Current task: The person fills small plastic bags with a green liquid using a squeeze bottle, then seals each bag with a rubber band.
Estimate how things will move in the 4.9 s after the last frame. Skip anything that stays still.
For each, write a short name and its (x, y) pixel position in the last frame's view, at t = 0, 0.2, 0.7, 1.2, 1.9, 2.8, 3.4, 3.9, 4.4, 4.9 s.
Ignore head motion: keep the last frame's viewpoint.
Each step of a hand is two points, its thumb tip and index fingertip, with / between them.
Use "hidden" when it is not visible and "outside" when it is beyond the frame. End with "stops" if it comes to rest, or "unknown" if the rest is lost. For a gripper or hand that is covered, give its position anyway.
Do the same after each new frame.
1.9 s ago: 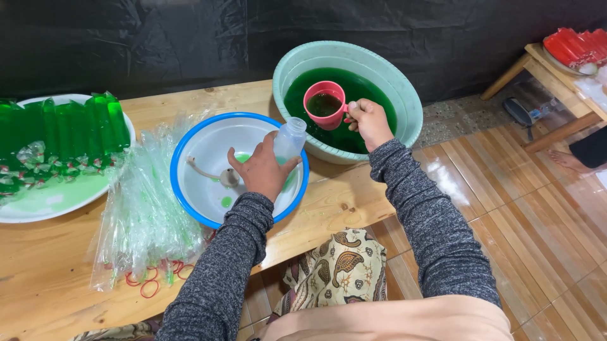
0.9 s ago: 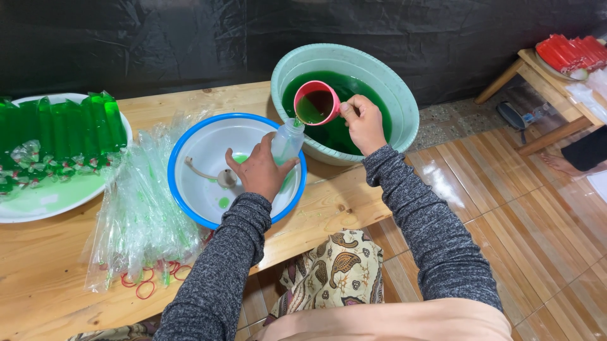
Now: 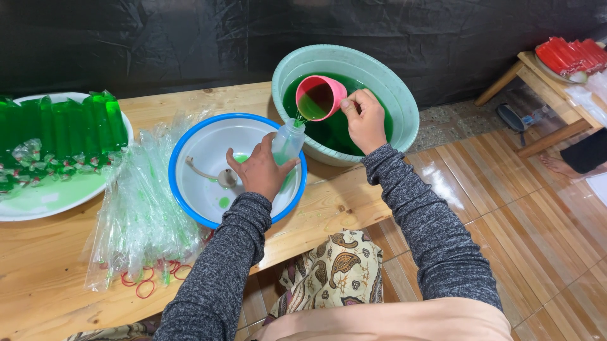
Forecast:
pink plastic cup: (320, 98) (320, 98) (319, 96) (318, 93) (316, 93) (339, 110) (325, 128) (320, 107) (315, 102) (314, 102)
right hand: (343, 99)/(344, 111) (342, 98)/(345, 111) (339, 98)/(342, 108) (335, 100)/(339, 109) (328, 105)/(337, 114) (342, 116)/(350, 119) (344, 126)/(344, 130) (346, 106)/(344, 116) (341, 102)/(341, 113) (338, 99)/(339, 113)

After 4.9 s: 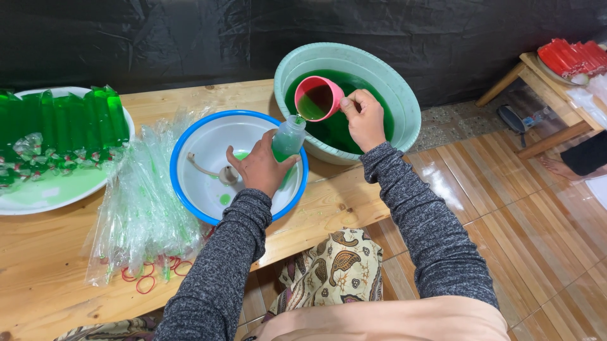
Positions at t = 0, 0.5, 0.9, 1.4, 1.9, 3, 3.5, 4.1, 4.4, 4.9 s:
pink plastic cup: (318, 99) (320, 98) (322, 97) (322, 96) (320, 96) (316, 98) (347, 112) (341, 93) (322, 81) (266, 113)
translucent squeeze bottle: (288, 141) (289, 141) (290, 141) (289, 141) (289, 141) (285, 145) (279, 155) (267, 165) (265, 171) (265, 171)
white nozzle cap with tether: (228, 175) (228, 175) (228, 175) (228, 175) (228, 175) (228, 175) (228, 175) (228, 175) (228, 175) (198, 182)
left hand: (295, 154)/(274, 131) (296, 155)/(275, 132) (295, 155)/(274, 132) (296, 156)/(273, 132) (294, 156)/(273, 133) (294, 156)/(269, 136) (291, 161)/(263, 140) (278, 180)/(262, 138) (242, 178)/(251, 151) (227, 187)/(233, 172)
right hand: (342, 97)/(343, 110) (342, 97)/(345, 110) (342, 97)/(345, 109) (342, 96)/(345, 109) (340, 97)/(344, 109) (342, 102)/(340, 113) (351, 118)/(358, 120) (344, 110)/(352, 116) (346, 101)/(338, 110) (288, 120)/(288, 131)

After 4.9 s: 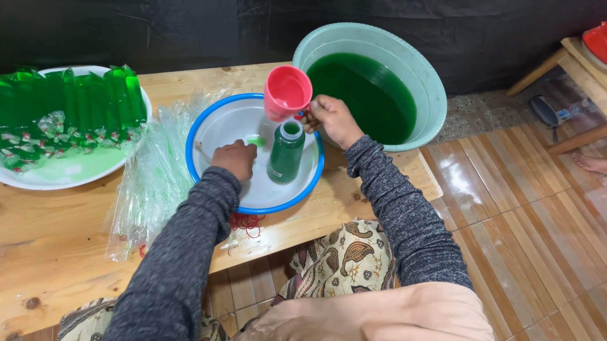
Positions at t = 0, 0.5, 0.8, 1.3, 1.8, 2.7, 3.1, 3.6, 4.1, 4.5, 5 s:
pink plastic cup: (286, 93) (265, 109) (265, 111) (264, 116) (263, 123) stops
white nozzle cap with tether: (216, 161) (258, 118) (282, 120) (288, 126) (290, 123) (294, 124) (293, 125) (292, 124) (291, 124) stops
left hand: (245, 167)/(251, 152) (267, 126)/(263, 97) (285, 134)/(287, 106) (289, 138)/(293, 101) (287, 131)/(285, 110) (295, 152)/(273, 128) stops
right hand: (309, 100)/(308, 112) (282, 122)/(282, 126) (281, 121)/(277, 129) (301, 111)/(295, 113) (287, 137)/(285, 107) (348, 112)/(345, 111) (382, 111)/(348, 97) (353, 103)/(326, 83) (281, 138)/(299, 83) (279, 144)/(302, 94) (276, 142)/(287, 122)

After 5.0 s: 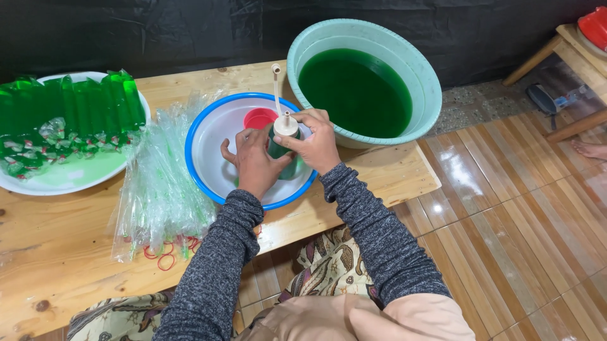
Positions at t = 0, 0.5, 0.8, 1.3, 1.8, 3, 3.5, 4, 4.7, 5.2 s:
left hand: (293, 151)/(274, 125) (294, 151)/(274, 127) (292, 151)/(272, 126) (289, 155)/(270, 127) (197, 168)/(191, 149) (128, 144)/(121, 138) unknown
right hand: (275, 140)/(286, 119) (262, 141)/(271, 109) (264, 143)/(271, 122) (263, 136)/(273, 122) (260, 135)/(273, 120) unknown

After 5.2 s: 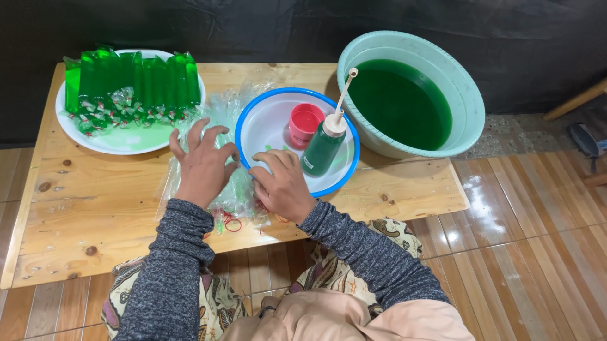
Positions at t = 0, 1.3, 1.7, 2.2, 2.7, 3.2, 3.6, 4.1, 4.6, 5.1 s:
translucent squeeze bottle: (323, 148) (315, 150) (313, 152) (314, 140) (324, 132) (341, 129) (344, 132) (354, 128) (384, 72) (340, 62)
white nozzle cap with tether: (335, 124) (326, 126) (322, 128) (312, 129) (302, 131) (306, 128) (304, 130) (305, 132) (316, 116) (294, 122)
small clear plastic bag: (233, 170) (257, 138) (269, 153) (275, 152) (271, 139) (277, 133) (278, 135) (285, 146) (300, 154) (303, 157)
left hand: (232, 164)/(232, 157) (275, 138)/(264, 134) (280, 150)/(270, 140) (280, 145)/(272, 143) (277, 128)/(271, 124) (276, 121)/(276, 118) (271, 119)/(274, 120) (279, 121)/(282, 128) (310, 125)/(307, 122) (292, 129)/(299, 128)
right hand: (252, 175)/(253, 171) (312, 160)/(335, 154) (297, 155)/(325, 129) (296, 149)/(316, 119) (306, 134)/(317, 110) (315, 130)/(321, 106) (316, 133)/(320, 110) (329, 127)/(322, 107) (337, 89)/(326, 84) (322, 118)/(346, 69)

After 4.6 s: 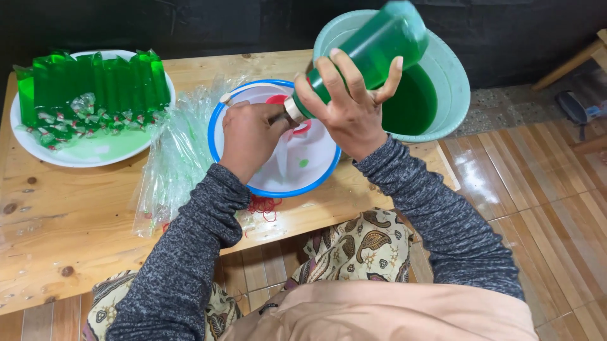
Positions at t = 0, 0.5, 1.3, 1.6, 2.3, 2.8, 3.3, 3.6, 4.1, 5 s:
translucent squeeze bottle: (360, 59) (312, 52) (318, 76) (308, 80) (314, 80) (318, 83) (319, 85) (317, 87) (318, 87) (303, 94)
white nozzle cap with tether: (295, 111) (271, 120) (265, 131) (261, 136) (266, 144) (265, 146) (265, 150) (267, 149) (266, 151) (255, 146)
small clear plastic bag: (283, 152) (287, 154) (279, 160) (270, 163) (273, 169) (268, 172) (271, 173) (273, 174) (269, 175) (266, 178)
left hand: (290, 121)/(287, 117) (272, 127)/(279, 125) (276, 140)/(272, 128) (266, 142)/(263, 133) (271, 150)/(276, 142) (266, 147)/(269, 145) (277, 153)/(273, 146) (270, 150)/(276, 148) (278, 157)/(276, 146) (274, 154)/(271, 150)
right hand: (313, 81)/(301, 77) (301, 112)/(317, 59) (266, 138)/(295, 81) (258, 140)/(280, 93) (265, 140)/(299, 86) (265, 145)/(305, 90) (263, 150)/(306, 93) (263, 147)/(307, 92) (265, 147)/(307, 93) (264, 154)/(284, 108)

